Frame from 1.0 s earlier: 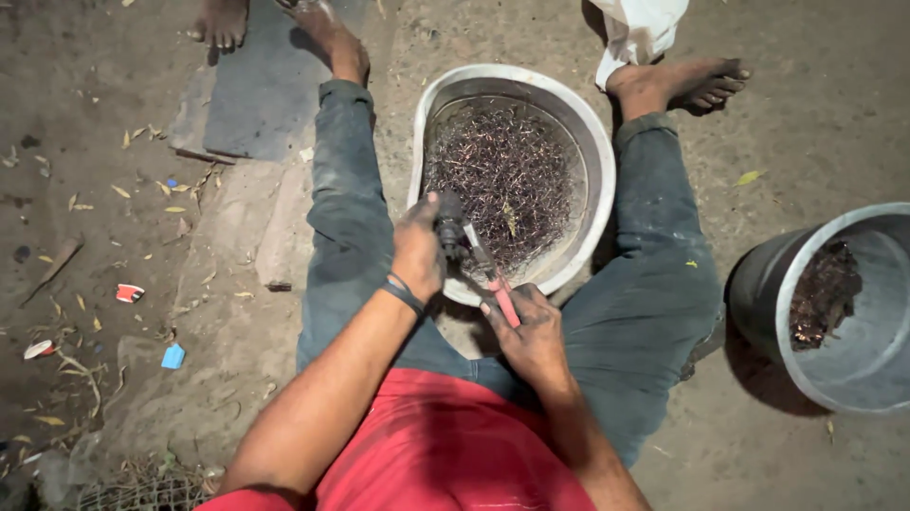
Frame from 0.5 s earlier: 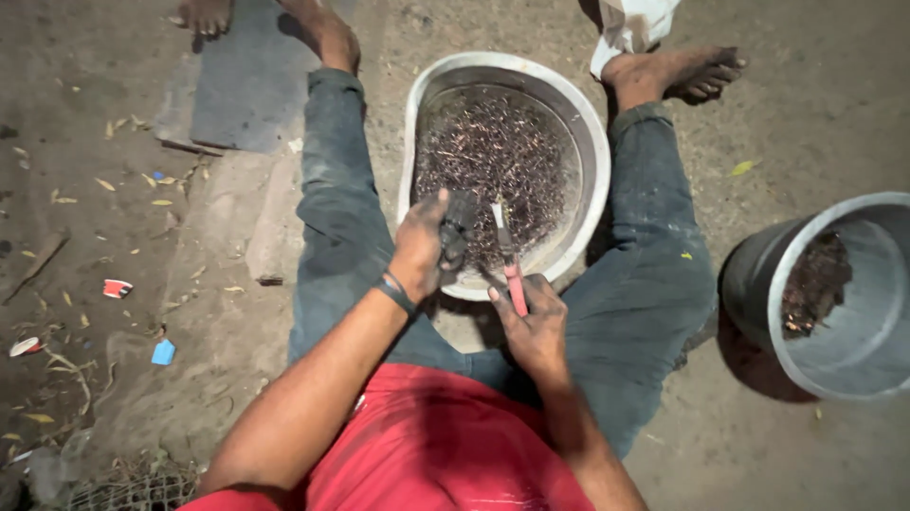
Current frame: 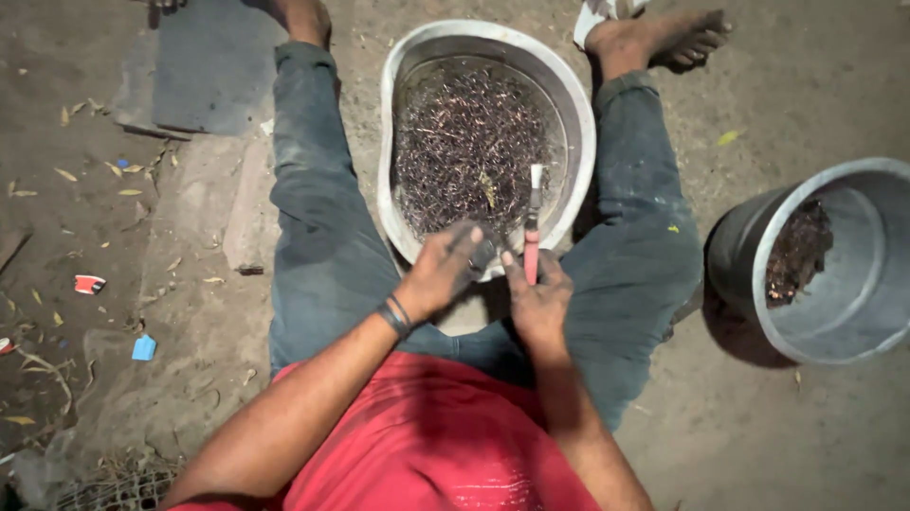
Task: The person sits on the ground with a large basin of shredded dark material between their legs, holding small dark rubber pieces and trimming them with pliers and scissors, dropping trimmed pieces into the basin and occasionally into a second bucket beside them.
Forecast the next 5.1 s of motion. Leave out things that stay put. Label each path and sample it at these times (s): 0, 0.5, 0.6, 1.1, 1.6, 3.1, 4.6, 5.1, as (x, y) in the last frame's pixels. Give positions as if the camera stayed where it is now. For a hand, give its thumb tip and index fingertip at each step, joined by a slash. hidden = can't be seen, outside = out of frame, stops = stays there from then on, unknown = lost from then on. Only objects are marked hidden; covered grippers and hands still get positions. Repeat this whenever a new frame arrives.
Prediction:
red-handled cutting pliers: (532, 231) (488, 259) (511, 247) (498, 237) (477, 252) (499, 237) (531, 229) (558, 232)
dark ribbed cylindrical piece: (472, 255) (457, 238) (440, 231) (417, 224) (430, 222) (416, 217) (436, 181) (437, 192)
left hand: (473, 229)/(487, 236) (462, 241)/(461, 211) (459, 235)/(452, 214) (393, 187)/(418, 193) (403, 181)/(428, 192) (434, 206)/(434, 198) (462, 194)/(458, 162) (457, 213)/(457, 193)
right hand: (507, 256)/(515, 256) (478, 283)/(486, 267) (490, 276)/(500, 267) (481, 271)/(487, 254) (467, 280)/(478, 257) (485, 272)/(491, 262) (512, 268)/(503, 258) (539, 256)/(530, 246)

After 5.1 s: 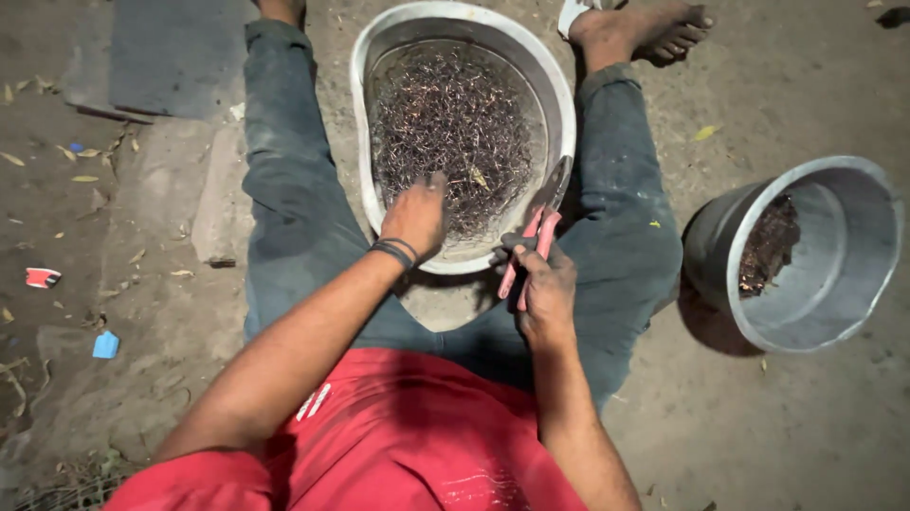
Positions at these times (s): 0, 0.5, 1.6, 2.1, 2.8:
red-handled cutting pliers: (540, 224) (532, 216) (515, 268) (505, 243) (701, 286)
dark ribbed cylindrical piece: (417, 182) (418, 194) (417, 212) (421, 226) (448, 239)
left hand: (438, 204)/(438, 183) (446, 203)/(441, 169) (387, 170)/(458, 179) (411, 189)/(447, 180) (440, 215)/(468, 194)
right hand: (521, 248)/(513, 238) (507, 256)/(500, 244) (493, 277)/(499, 257) (482, 268)/(488, 249) (648, 277)/(681, 261)

